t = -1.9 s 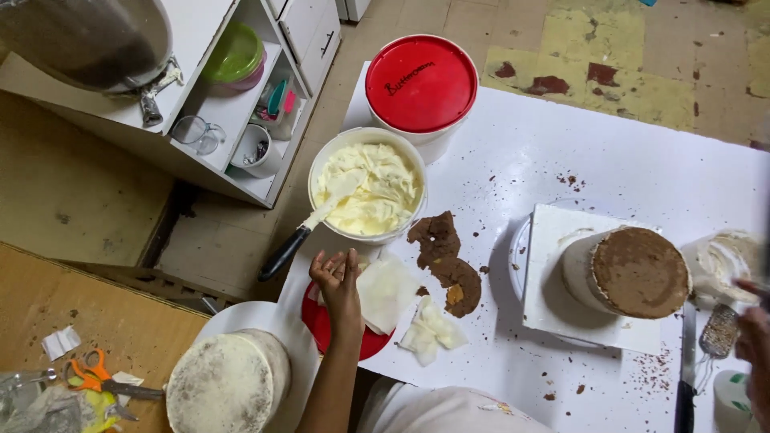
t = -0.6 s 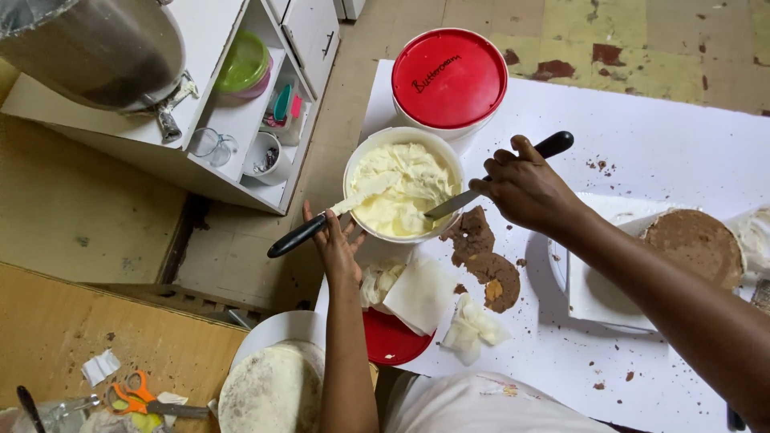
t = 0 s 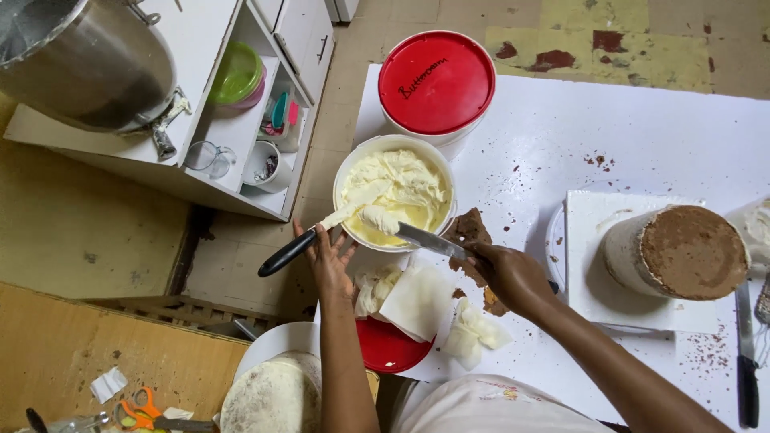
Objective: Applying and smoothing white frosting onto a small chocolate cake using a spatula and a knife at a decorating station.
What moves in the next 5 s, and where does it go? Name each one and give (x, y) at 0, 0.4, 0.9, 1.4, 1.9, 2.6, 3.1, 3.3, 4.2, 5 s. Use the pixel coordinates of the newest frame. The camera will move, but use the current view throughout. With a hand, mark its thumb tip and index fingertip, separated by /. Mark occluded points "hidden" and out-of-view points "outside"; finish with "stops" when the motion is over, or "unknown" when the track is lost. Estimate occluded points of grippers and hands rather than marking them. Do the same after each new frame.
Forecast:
long metal icing spatula with black handle: (463, 254) (595, 302) (765, 343) (502, 243) (474, 245) (751, 335) (748, 316) (717, 315) (754, 304) (685, 298)
small chocolate cake on a white square turntable board: (664, 255) (664, 255) (664, 255) (664, 255) (664, 255) (667, 252) (667, 242) (661, 238) (645, 250) (655, 240)
left hand: (316, 223)/(295, 222) (341, 254)/(328, 254) (397, 261)/(384, 257) (360, 246)/(332, 246) (335, 258)/(330, 243) (583, 297)/(556, 292) (576, 279)/(554, 277) (598, 306)/(567, 296) (589, 317)/(575, 314) (571, 264)/(528, 258)
right hand: (475, 265)/(468, 252) (618, 338)/(604, 322) outside/(769, 371) (558, 265)/(533, 249) (507, 250)/(495, 246) (763, 402)/outside (761, 376)/(760, 333) (732, 375)/(737, 342) (758, 365)/(760, 327) (711, 338)/(704, 323)

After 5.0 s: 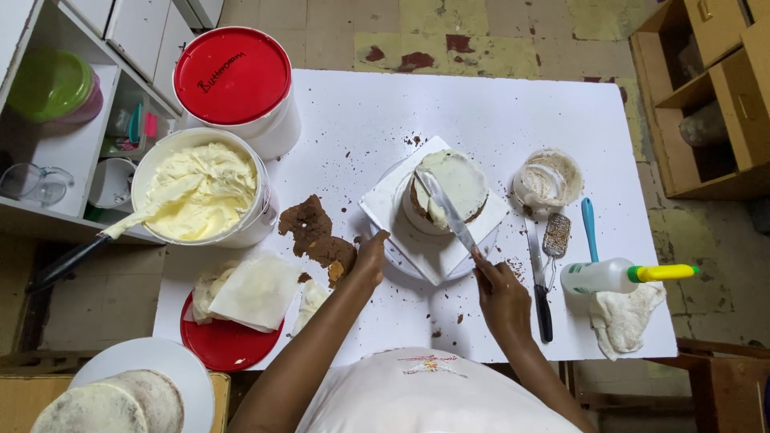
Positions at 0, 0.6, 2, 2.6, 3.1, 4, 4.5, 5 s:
long metal icing spatula with black handle: (467, 241) (459, 247) (522, 232) (516, 232) (501, 242) (492, 267) (508, 262) (486, 255)
small chocolate cake on a white square turntable board: (443, 197) (433, 204) (445, 196) (432, 195) (428, 205) (436, 210) (445, 206) (445, 202)
left hand: (390, 231)/(365, 232) (403, 275)/(402, 275) (381, 238)/(363, 224) (384, 253)/(351, 240) (395, 265)/(383, 261) (364, 229)/(341, 211) (377, 249)/(371, 240) (394, 258)/(385, 257)
right hand: (485, 269)/(482, 258) (475, 283)/(474, 260) (526, 272)/(527, 256) (519, 266)/(519, 244) (511, 283)/(510, 260) (509, 312)/(508, 286) (522, 311)/(522, 285) (500, 299)/(501, 276)

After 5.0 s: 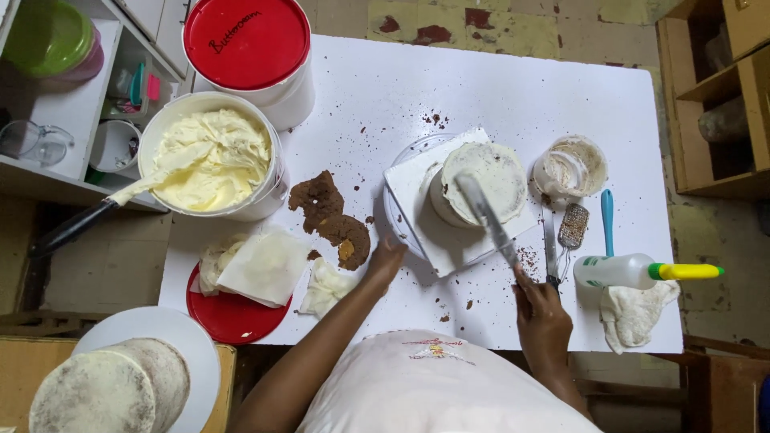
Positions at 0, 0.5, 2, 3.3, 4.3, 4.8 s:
long metal icing spatula with black handle: (505, 247) (492, 247) (496, 251) (334, 113) (373, 176) (465, 165)
left hand: (408, 243)/(397, 241) (396, 226)/(384, 218) (409, 248)/(402, 243) (219, 216)/(222, 218) (278, 230)/(273, 223) (433, 258)/(430, 259)
right hand: (516, 292)/(520, 268) (504, 289)/(506, 265) (510, 286)/(510, 265) (356, 114)/(340, 108) (386, 175)/(397, 184) (493, 160)/(465, 154)

